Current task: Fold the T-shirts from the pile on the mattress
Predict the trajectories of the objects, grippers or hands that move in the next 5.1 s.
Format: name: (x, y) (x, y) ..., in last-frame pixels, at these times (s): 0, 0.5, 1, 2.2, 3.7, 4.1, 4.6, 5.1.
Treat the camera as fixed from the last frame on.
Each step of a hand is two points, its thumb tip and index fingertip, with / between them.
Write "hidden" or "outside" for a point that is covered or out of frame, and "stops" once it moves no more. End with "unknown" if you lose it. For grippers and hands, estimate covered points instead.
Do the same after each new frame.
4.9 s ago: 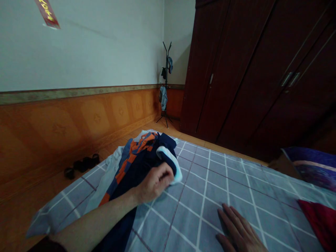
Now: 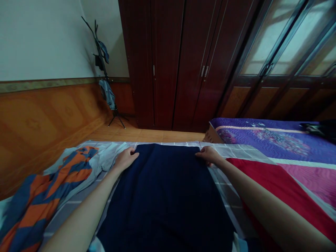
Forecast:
navy T-shirt with light blue trim: (167, 200) (167, 198) (167, 199) (166, 199) (167, 199) (167, 207) stops
left hand: (139, 153)/(136, 154) (136, 148)/(136, 144) (138, 148)/(136, 144) (137, 148)/(136, 145) (136, 148)/(133, 141) (144, 156)/(141, 148) (146, 159)/(144, 150) (148, 161)/(146, 150)
right hand: (196, 156)/(200, 158) (200, 151)/(200, 151) (198, 151)/(199, 153) (197, 150)/(196, 149) (201, 149)/(202, 149) (185, 160)/(186, 149) (183, 162)/(187, 150) (183, 162)/(187, 150)

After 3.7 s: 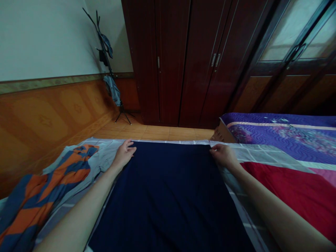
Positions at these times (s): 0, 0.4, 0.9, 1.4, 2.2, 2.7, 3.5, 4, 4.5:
navy T-shirt with light blue trim: (171, 204) (171, 214) stops
left hand: (137, 147)/(134, 139) (145, 156)/(143, 146) (147, 160)/(145, 149) (149, 162)/(148, 150) (134, 202)/(140, 177) (130, 216)/(139, 195) (128, 222)/(138, 196) (127, 222)/(134, 205) (122, 221)/(122, 219)
right hand: (211, 150)/(212, 150) (191, 162)/(193, 149) (189, 164)/(195, 150) (189, 164)/(194, 150) (187, 168)/(189, 152) (183, 167)/(184, 155) (125, 166)/(131, 153) (207, 216)/(206, 190) (194, 170)/(199, 157)

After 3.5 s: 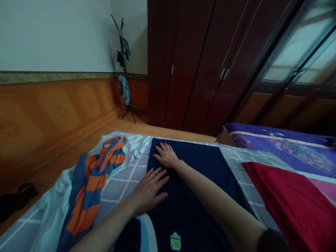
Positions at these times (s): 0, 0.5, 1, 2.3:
navy T-shirt with light blue trim: (192, 203) (192, 203) (192, 203) (198, 216)
left hand: (166, 195)/(171, 178) (166, 195)/(167, 184) (163, 193)/(162, 192) outside
right hand: (154, 156)/(157, 147) (223, 196)/(221, 180) (210, 165)/(213, 156) outside

